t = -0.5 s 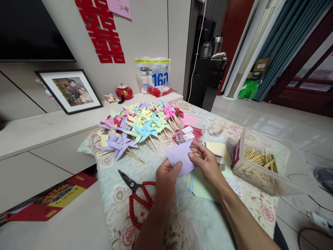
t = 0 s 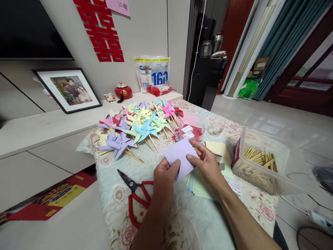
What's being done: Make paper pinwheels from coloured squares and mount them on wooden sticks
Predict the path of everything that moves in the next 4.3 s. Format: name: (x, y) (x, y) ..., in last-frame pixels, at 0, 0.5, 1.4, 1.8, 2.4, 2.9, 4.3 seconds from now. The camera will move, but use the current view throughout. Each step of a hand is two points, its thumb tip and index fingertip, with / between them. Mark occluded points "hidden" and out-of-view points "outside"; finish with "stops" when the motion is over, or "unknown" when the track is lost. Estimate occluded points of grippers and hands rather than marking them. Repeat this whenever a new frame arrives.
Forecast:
purple paper square: (181, 157) (180, 161) (185, 165) (179, 163) (175, 169) (165, 180) (164, 181)
left hand: (182, 159)/(179, 154) (177, 160)/(173, 161) (184, 161)/(176, 157) (177, 159)/(171, 157) (158, 199)/(162, 195) (164, 202)/(166, 186) (162, 197)/(158, 181)
right hand: (187, 155)/(189, 141) (185, 159)/(185, 146) (183, 163)/(182, 149) (187, 153)/(184, 144) (179, 167)/(180, 146) (170, 179)/(166, 158) (174, 192)/(170, 196)

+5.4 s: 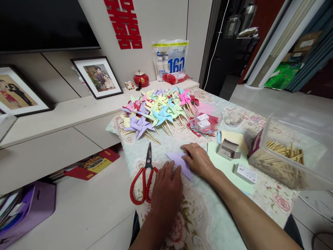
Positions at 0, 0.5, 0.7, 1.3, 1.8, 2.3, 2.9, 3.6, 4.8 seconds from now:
purple paper square: (180, 162) (180, 160) (181, 160) (185, 161) (185, 166) stops
left hand: (176, 177)/(180, 167) (178, 165)/(173, 153) (182, 162)/(180, 158) (186, 164)/(186, 169) (181, 162)/(183, 166) (181, 161)/(183, 168) (179, 163)/(182, 164) (186, 167)/(180, 157) (180, 166)/(183, 166)
right hand: (184, 156)/(181, 148) (184, 154)/(183, 148) (186, 153)/(184, 147) (186, 156)/(185, 154) (189, 160)/(185, 159) (187, 157)/(181, 158) (185, 156)/(184, 159) (186, 156)/(186, 159) (183, 158)/(182, 160)

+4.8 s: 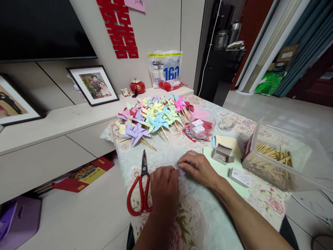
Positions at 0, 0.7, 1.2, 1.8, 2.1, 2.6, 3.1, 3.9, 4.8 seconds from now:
left hand: (176, 173)/(179, 172) (176, 191)/(181, 181) (182, 194)/(182, 181) (183, 195)/(183, 181) (183, 197)/(183, 183) (182, 198)/(183, 182) (175, 196)/(177, 177) (179, 169)/(181, 171) (181, 172)/(177, 169)
right hand: (180, 164)/(178, 167) (183, 177)/(178, 171) (186, 176)/(178, 170) (187, 173)/(178, 170) (187, 175)/(178, 169) (181, 173)/(179, 171) (183, 170)/(182, 172) (182, 162)/(184, 161) (184, 157)/(179, 156)

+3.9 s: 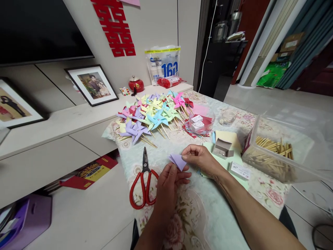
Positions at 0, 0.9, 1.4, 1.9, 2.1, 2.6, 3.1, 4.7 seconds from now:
purple paper square: (178, 162) (179, 166) (179, 166) (179, 167) (180, 167) (182, 167) (180, 168) (190, 169)
left hand: (178, 164)/(181, 166) (180, 167)/(177, 164) (180, 168)/(178, 163) (179, 168)/(177, 163) (179, 168)/(179, 167) (182, 169)/(178, 164) (180, 168)/(178, 166) (187, 172)/(188, 170)
right hand: (181, 157)/(183, 156) (183, 152)/(178, 152) (183, 152)/(178, 153) (182, 157)/(178, 154) (182, 163)/(177, 152) (181, 165)/(176, 155) (182, 167)/(179, 162) (137, 191)/(132, 180)

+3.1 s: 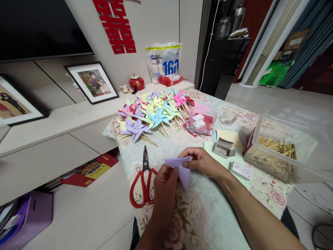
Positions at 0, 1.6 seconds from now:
purple paper square: (181, 167) (191, 169)
left hand: (180, 168)/(179, 165) (188, 172)/(189, 170)
right hand: (183, 167)/(180, 161) (138, 190)/(133, 179)

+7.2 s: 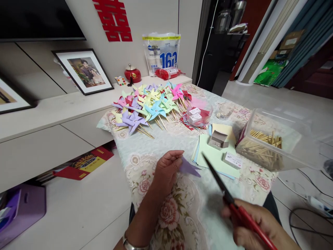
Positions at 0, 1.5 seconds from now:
purple paper square: (188, 168) (191, 180)
red-handled scissors: (233, 206) (196, 154)
left hand: (184, 161)/(182, 154) (192, 174)/(195, 155)
right hand: (227, 224)/(221, 213) (185, 166)/(185, 162)

